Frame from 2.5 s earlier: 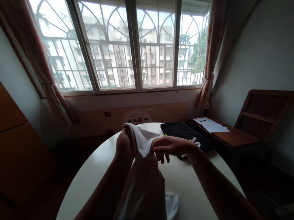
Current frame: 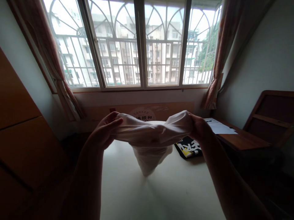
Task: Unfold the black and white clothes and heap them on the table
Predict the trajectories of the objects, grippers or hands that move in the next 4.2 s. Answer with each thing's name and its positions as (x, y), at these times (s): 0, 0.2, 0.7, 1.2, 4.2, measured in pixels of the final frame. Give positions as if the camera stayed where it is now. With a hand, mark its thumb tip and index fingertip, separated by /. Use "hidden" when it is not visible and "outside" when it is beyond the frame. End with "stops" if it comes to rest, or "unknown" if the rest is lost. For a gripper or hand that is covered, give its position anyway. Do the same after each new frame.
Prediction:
white T-shirt: (151, 139) (156, 136) (149, 162) (161, 185) (110, 153)
left hand: (126, 122)/(120, 119) (97, 117)/(89, 116) (131, 126)/(128, 124) (171, 204)/(176, 170) (118, 148)/(111, 140)
right hand: (184, 114)/(184, 117) (223, 106)/(218, 109) (175, 144)/(163, 126) (181, 145)/(174, 133) (179, 144)/(172, 136)

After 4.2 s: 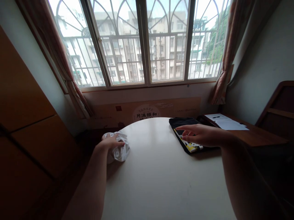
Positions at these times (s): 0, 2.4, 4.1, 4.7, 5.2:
black T-shirt with yellow and white print: (189, 136) (158, 166) hidden (162, 179) (134, 146)
left hand: (124, 142)/(117, 135) (151, 126)/(150, 128) unknown
right hand: (182, 138)/(176, 131) (170, 119)/(170, 120) (176, 145)/(172, 140) (179, 144)/(174, 136) (183, 144)/(176, 134)

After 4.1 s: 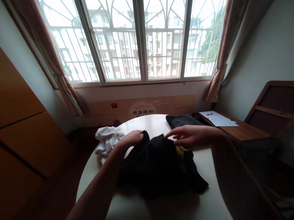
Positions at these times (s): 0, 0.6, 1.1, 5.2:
black T-shirt with yellow and white print: hidden (159, 173) (132, 142) (111, 141)
right hand: (174, 139)/(169, 135) (177, 139)/(171, 132) (181, 138)/(174, 130) unknown

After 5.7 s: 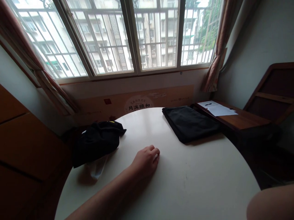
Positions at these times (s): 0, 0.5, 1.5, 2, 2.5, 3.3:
black garment with grey stripes: (190, 122) (190, 122) (174, 148) (163, 165) (163, 168) (167, 156)
left hand: (158, 157)/(159, 157) (156, 156)/(158, 157) (150, 145)/(148, 134) (144, 136)/(146, 133) (146, 145)/(146, 140) (151, 146)/(153, 137)

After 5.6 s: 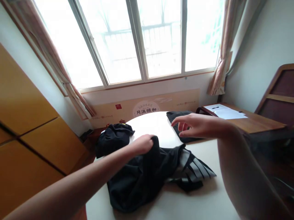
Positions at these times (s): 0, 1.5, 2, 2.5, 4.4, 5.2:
black garment with grey stripes: (152, 172) (117, 141) (118, 142) (118, 143) (107, 143) (107, 143)
black garment with pink lettering: (185, 127) (185, 127) (185, 127) (185, 127) (141, 166) (158, 165)
left hand: (156, 140)/(158, 136) (118, 128)/(116, 124) unknown
right hand: (182, 137)/(174, 130) (178, 108)/(175, 92) (182, 101)/(179, 100) (178, 126)/(181, 121) (170, 152)/(169, 138) (181, 128)/(179, 125)

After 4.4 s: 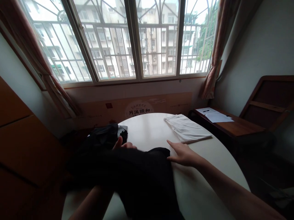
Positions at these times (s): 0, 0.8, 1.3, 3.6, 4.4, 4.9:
black garment with pink lettering: (136, 177) (158, 179) (156, 180) (155, 170) (189, 167) (171, 155)
right hand: (168, 159)/(166, 143) (182, 133)/(179, 129) (168, 150)/(164, 141) unknown

